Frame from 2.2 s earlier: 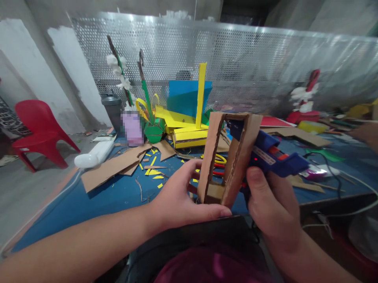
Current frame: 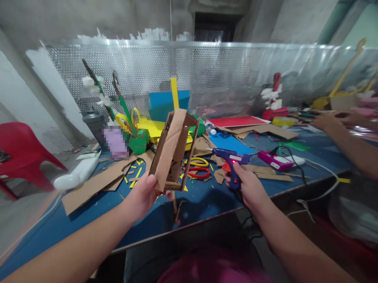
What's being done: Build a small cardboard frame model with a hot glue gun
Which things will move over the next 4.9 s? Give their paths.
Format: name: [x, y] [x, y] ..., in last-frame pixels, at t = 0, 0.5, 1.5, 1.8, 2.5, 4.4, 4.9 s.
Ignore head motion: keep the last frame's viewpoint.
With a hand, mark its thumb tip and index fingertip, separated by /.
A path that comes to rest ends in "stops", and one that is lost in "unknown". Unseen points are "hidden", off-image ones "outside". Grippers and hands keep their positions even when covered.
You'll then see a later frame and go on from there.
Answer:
brown cardboard frame model: [174, 150] [187, 159] [202, 157] [213, 160] [199, 158] [187, 144] [185, 136]
blue hot glue gun: [232, 161] [230, 164] [243, 174] [234, 196] [241, 161] hidden [221, 176]
left hand: [154, 173]/[175, 169] [181, 198]/[175, 164] [175, 196]/[172, 158] [180, 203]/[174, 160] [184, 193]/[177, 161] [174, 168]/[171, 164] [173, 168]/[169, 160]
right hand: [232, 160]/[224, 167] [230, 161]/[222, 169] [237, 175]/[227, 178] [228, 201]/[217, 202] [220, 161]/[221, 160] unknown

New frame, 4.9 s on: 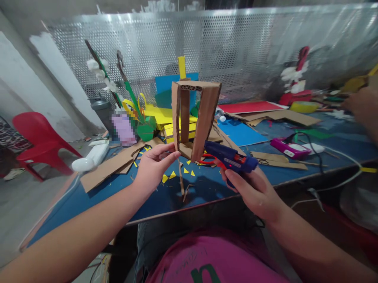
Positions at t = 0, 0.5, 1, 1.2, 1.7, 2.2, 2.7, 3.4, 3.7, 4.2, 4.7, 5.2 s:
brown cardboard frame model: [194, 119] [197, 119] [197, 117] [205, 120] [205, 117] [205, 127] [202, 134] [197, 159] [197, 158] [197, 159] stops
blue hot glue gun: [232, 160] [228, 157] [250, 147] [240, 149] [260, 149] [241, 145] [237, 137] [272, 153] [267, 182] [243, 184] [228, 181] [228, 181]
left hand: [182, 152]/[177, 145] [183, 154]/[177, 145] [179, 152]/[176, 144] [182, 156]/[179, 147] [181, 153]/[175, 146] [187, 158]/[176, 152] [186, 158]/[175, 146] [184, 165]/[178, 143] [183, 166]/[178, 142] [185, 169]/[176, 143] [194, 177]/[181, 149] [198, 181]/[183, 151]
right hand: [225, 169]/[217, 164] [220, 164]/[210, 165] [242, 154]/[234, 158] [237, 154]/[230, 159] [246, 154]/[238, 156] [204, 150]/[212, 150] [204, 149]/[209, 141] [247, 160]/[247, 155] [258, 189]/[254, 187] [238, 191]/[244, 194] [227, 186]/[231, 189] [231, 187]/[232, 188]

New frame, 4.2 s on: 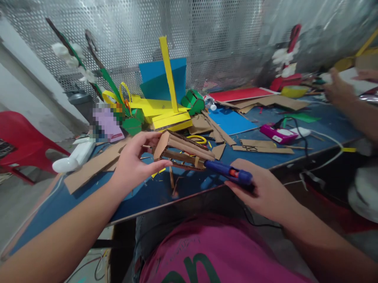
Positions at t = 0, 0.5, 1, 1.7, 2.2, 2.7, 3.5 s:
blue hot glue gun: [230, 172] [217, 170] [217, 170] [219, 170] [222, 172] [219, 170] [217, 173]
left hand: [171, 162]/[161, 136] [180, 170]/[165, 142] [183, 174]/[167, 143] [184, 175]/[168, 143] stops
right hand: [225, 180]/[232, 182] [216, 176]/[219, 178] [220, 176]/[221, 177] [218, 178]/[224, 180] [221, 178]/[223, 181] [220, 177]/[223, 178] [228, 179]/[221, 175]

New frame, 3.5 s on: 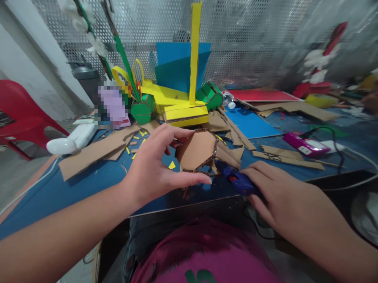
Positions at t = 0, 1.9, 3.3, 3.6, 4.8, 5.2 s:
brown cardboard frame model: [206, 153] [217, 169] [165, 163] [186, 171] [199, 162] [189, 149]
blue hot glue gun: [238, 180] [276, 179] [292, 162] [281, 156] [231, 130] [257, 129]
left hand: [213, 183]/[194, 139] [196, 185]/[222, 165] [153, 106]/[175, 124] [162, 114]/[180, 132] [196, 154]/[196, 150] [184, 141]/[190, 145]
right hand: [251, 189]/[244, 184] [272, 186]/[268, 179] [271, 170]/[270, 171] unknown

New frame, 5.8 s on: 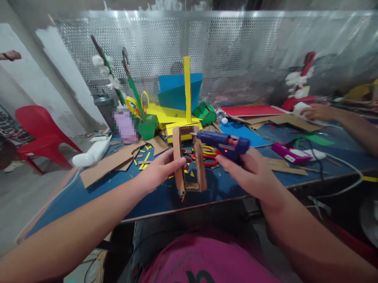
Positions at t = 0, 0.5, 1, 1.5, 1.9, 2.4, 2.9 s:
blue hot glue gun: [224, 145] [224, 135] [218, 144] [231, 146] [218, 150] [213, 148] [216, 149]
left hand: [188, 157]/[188, 155] [189, 157]/[182, 153] [192, 165]/[184, 154] [192, 167]/[181, 149] [197, 171]/[190, 152] stops
right hand: [216, 156]/[213, 148] [212, 146]/[211, 142] [205, 151]/[203, 149] [216, 156]/[214, 155] [205, 158]/[204, 151] [200, 154]/[197, 148] [202, 156]/[201, 151]

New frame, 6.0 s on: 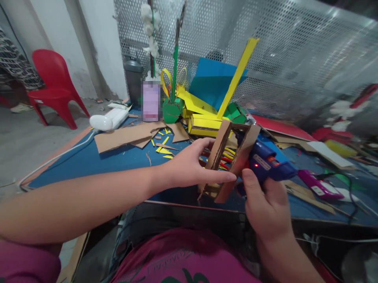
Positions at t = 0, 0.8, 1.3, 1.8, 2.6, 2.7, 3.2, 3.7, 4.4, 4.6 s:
brown cardboard frame model: [228, 161] [229, 162] [231, 162] [229, 159] [232, 163] [233, 163] [232, 160] [233, 158] [230, 146] [212, 137]
blue hot glue gun: [267, 161] [270, 157] [274, 162] [278, 160] [278, 162] [277, 162] [273, 159] [273, 162] [284, 177] [287, 181]
left hand: [240, 179]/[224, 149] [239, 180]/[226, 148] [239, 181]/[227, 148] [238, 180]/[227, 147] [240, 182]/[227, 148] [240, 183]/[227, 148] [238, 180]/[226, 144] [238, 181]/[226, 143] [227, 173]/[219, 134] [224, 155]/[210, 124]
right hand: [242, 172]/[237, 159] [250, 165]/[242, 151] [246, 169]/[242, 155] [251, 168]/[246, 153] [247, 167]/[244, 153] [247, 168]/[244, 153] [246, 165]/[247, 146] [243, 165]/[243, 149] unknown

